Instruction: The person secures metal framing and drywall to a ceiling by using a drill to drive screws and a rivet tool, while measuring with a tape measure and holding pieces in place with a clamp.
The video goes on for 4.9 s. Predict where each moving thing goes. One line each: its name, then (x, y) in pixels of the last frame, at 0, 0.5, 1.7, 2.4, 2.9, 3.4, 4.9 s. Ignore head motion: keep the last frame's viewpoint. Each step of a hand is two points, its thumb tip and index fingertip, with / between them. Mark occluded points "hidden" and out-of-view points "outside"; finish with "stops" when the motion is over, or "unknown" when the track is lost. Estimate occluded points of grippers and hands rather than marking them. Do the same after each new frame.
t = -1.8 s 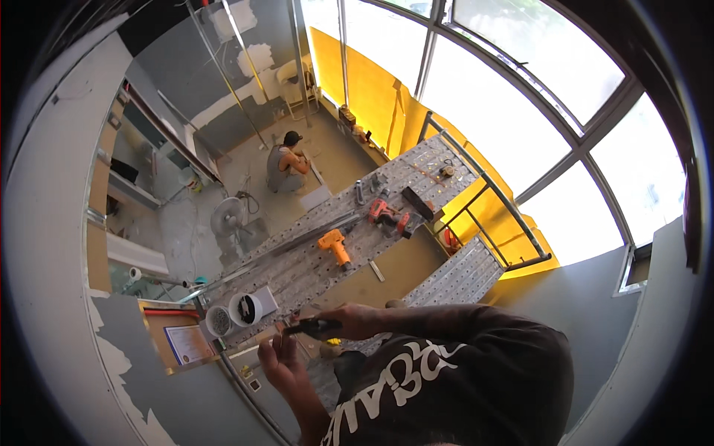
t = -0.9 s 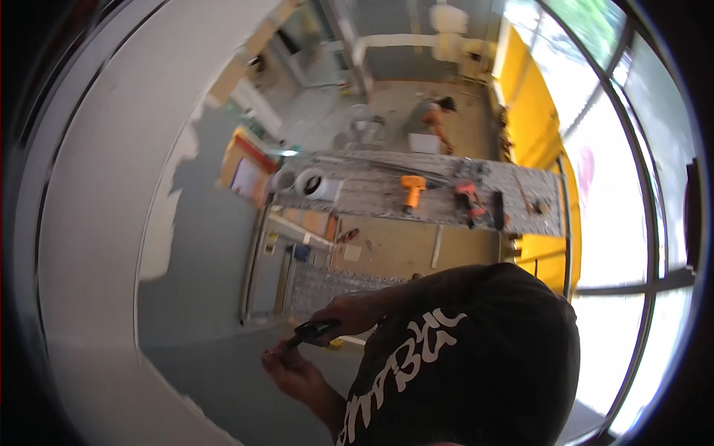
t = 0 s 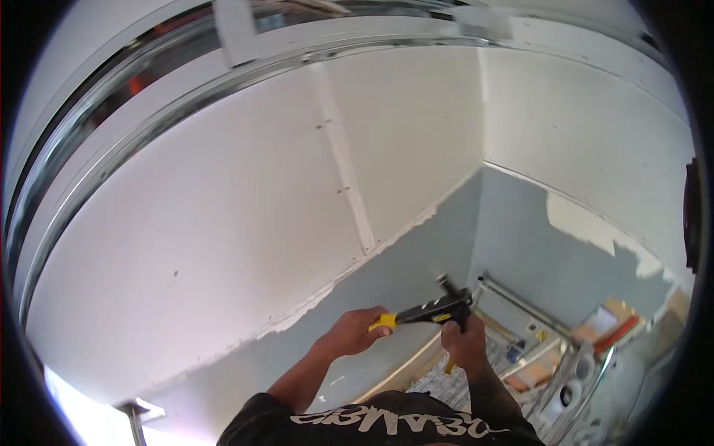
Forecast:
black and yellow hand riveter: (435, 312) (378, 134) (317, 57) (347, 60) (359, 54) (362, 37) (412, 58)
left hand: (392, 329)/(383, 320) (335, 219)/(327, 205) (251, 62)/(230, 40) (272, 61)/(252, 44) (332, 56)/(371, 52) (335, 53)/(365, 44) (405, 121)/(427, 113)
right hand: (437, 328)/(436, 317) (356, 165)/(357, 154) (262, 24)/(291, 39) (272, 32)/(307, 32) (273, 22)/(319, 21) (268, 27)/(318, 27) (366, 88)/(401, 78)

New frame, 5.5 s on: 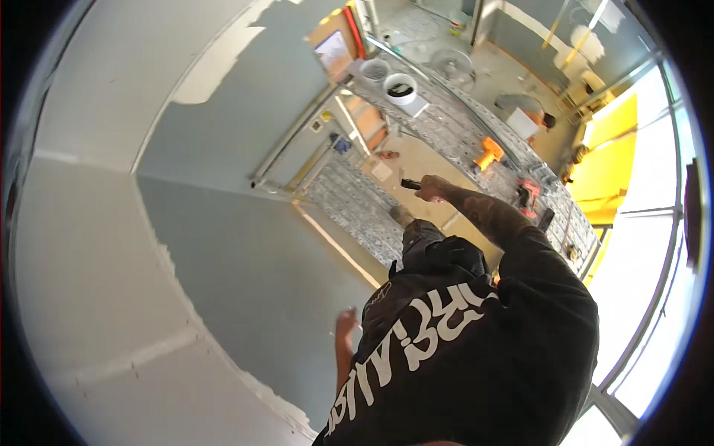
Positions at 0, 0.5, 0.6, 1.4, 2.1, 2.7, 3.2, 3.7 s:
black and yellow hand riveter: (413, 185) (456, 132) (469, 124) hidden hidden hidden hidden hidden
left hand: (354, 306)/(355, 314) (350, 326)/(352, 339) (352, 333)/(352, 346) (195, 308)/(194, 306) unknown
right hand: (415, 195)/(426, 199) (428, 150)/(428, 154) (415, 147)/(417, 149) (236, 177)/(239, 176) unknown

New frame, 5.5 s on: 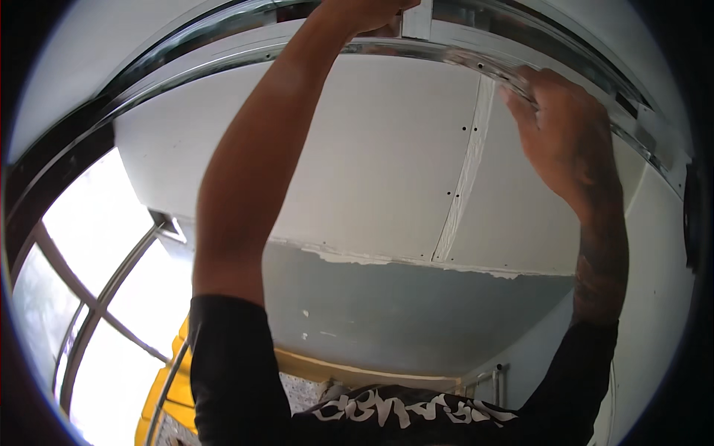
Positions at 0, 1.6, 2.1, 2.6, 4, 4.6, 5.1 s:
silver locking C-clamp: (502, 76) (491, 245) outside outside (448, 167) (451, 65) (456, 59)
left hand: (404, 11)/(384, 5) (379, 25)/outside (406, 345)/(420, 339) (382, 360)/(386, 355) (424, 26)/(401, 39) (420, 34)/(389, 46) (430, 36)/(386, 41)
right hand: (510, 94)/(518, 78) (471, 255)/(467, 246) outside outside (449, 189)/(451, 180) (438, 78)/(442, 85) (438, 71)/(451, 77)

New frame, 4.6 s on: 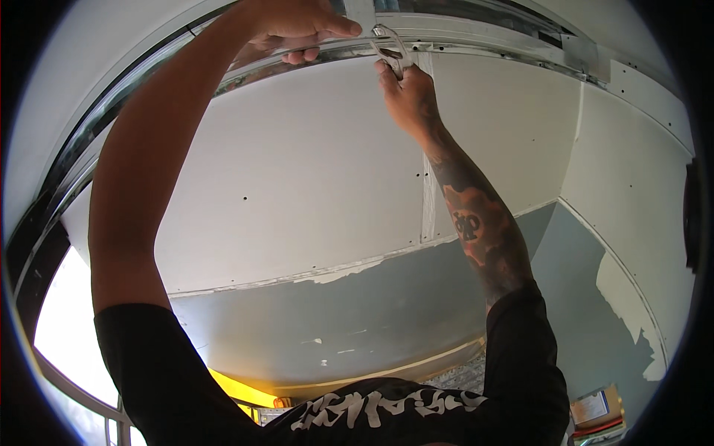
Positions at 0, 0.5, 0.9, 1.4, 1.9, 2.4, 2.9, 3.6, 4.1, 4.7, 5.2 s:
left hand: (363, 31)/(330, 50) (377, 30)/(327, 46) (369, 30)/(330, 46) (364, 26)/(337, 34) (367, 27)/(343, 36) (372, 30)/(330, 46) (376, 28)/(325, 48) (369, 33)/(345, 26) (373, 325)/(375, 322) (473, 379)/(471, 373) (405, 383)/(402, 378)
right hand: (380, 70)/(384, 75) (380, 63)/(391, 65) (375, 64)/(387, 66) (372, 61)/(383, 59) (373, 63)/(384, 73) (373, 64)/(384, 78) (378, 62)/(388, 77) (394, 114)/(422, 92) (456, 445)/outside outside outside

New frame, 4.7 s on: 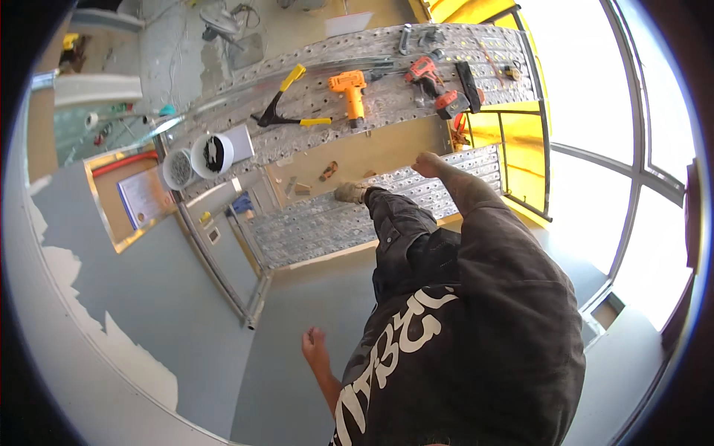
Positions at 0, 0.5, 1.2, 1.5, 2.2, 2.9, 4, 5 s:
yellow and black tape measure: (511, 72) (511, 72) (511, 72) (511, 72) (515, 94) (480, 326) outside outside
left hand: (314, 329)/(314, 327) (381, 303)/(383, 304) (464, 269)/(457, 274) (463, 248)/(454, 254) (495, 224)/(483, 224) (476, 361)/(470, 366) (464, 385)/(453, 384) (447, 403)/(440, 402)
right hand: (410, 167)/(418, 166) (516, 168)/(522, 171) (508, 92)/(510, 75) (504, 78)/(503, 70) (512, 95)/(511, 87) (489, 319)/(465, 327) outside outside

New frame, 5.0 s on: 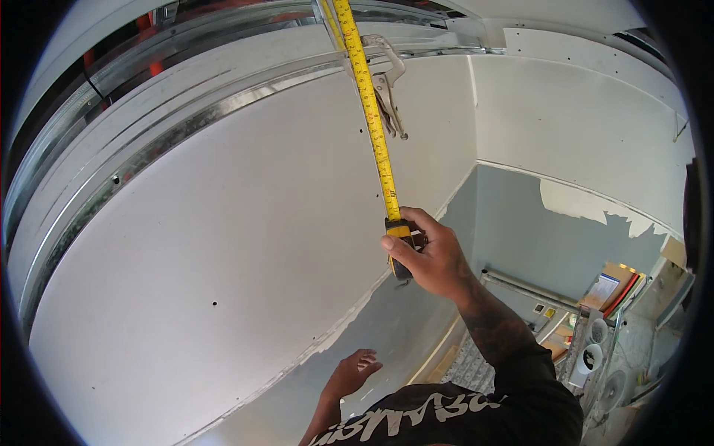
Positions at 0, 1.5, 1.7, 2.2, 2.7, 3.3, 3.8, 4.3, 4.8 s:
silver locking C-clamp: (385, 87) (385, 87) (385, 87) (385, 87) (385, 87) (367, 83) (358, 83) (330, 95) (365, 84)
yellow and black tape measure: (399, 248) (515, 419) hidden hidden hidden hidden hidden hidden hidden
left hand: (380, 364)/(374, 354) (410, 397)/(407, 391) (385, 388)/(375, 386) (440, 361)/(432, 359) (381, 153)/(375, 139) (375, 128)/(375, 127) (361, 141)/(356, 130) (362, 135)/(340, 125) (326, 52)/(343, 0)
right hand: (386, 242)/(394, 223) (518, 405)/(525, 412) (517, 431)/(521, 436) (546, 386)/(549, 385) (433, 171)/(436, 161) (365, 114)/(381, 110) (354, 118)/(374, 109) (347, 127)/(362, 120) (359, 123)/(361, 104)

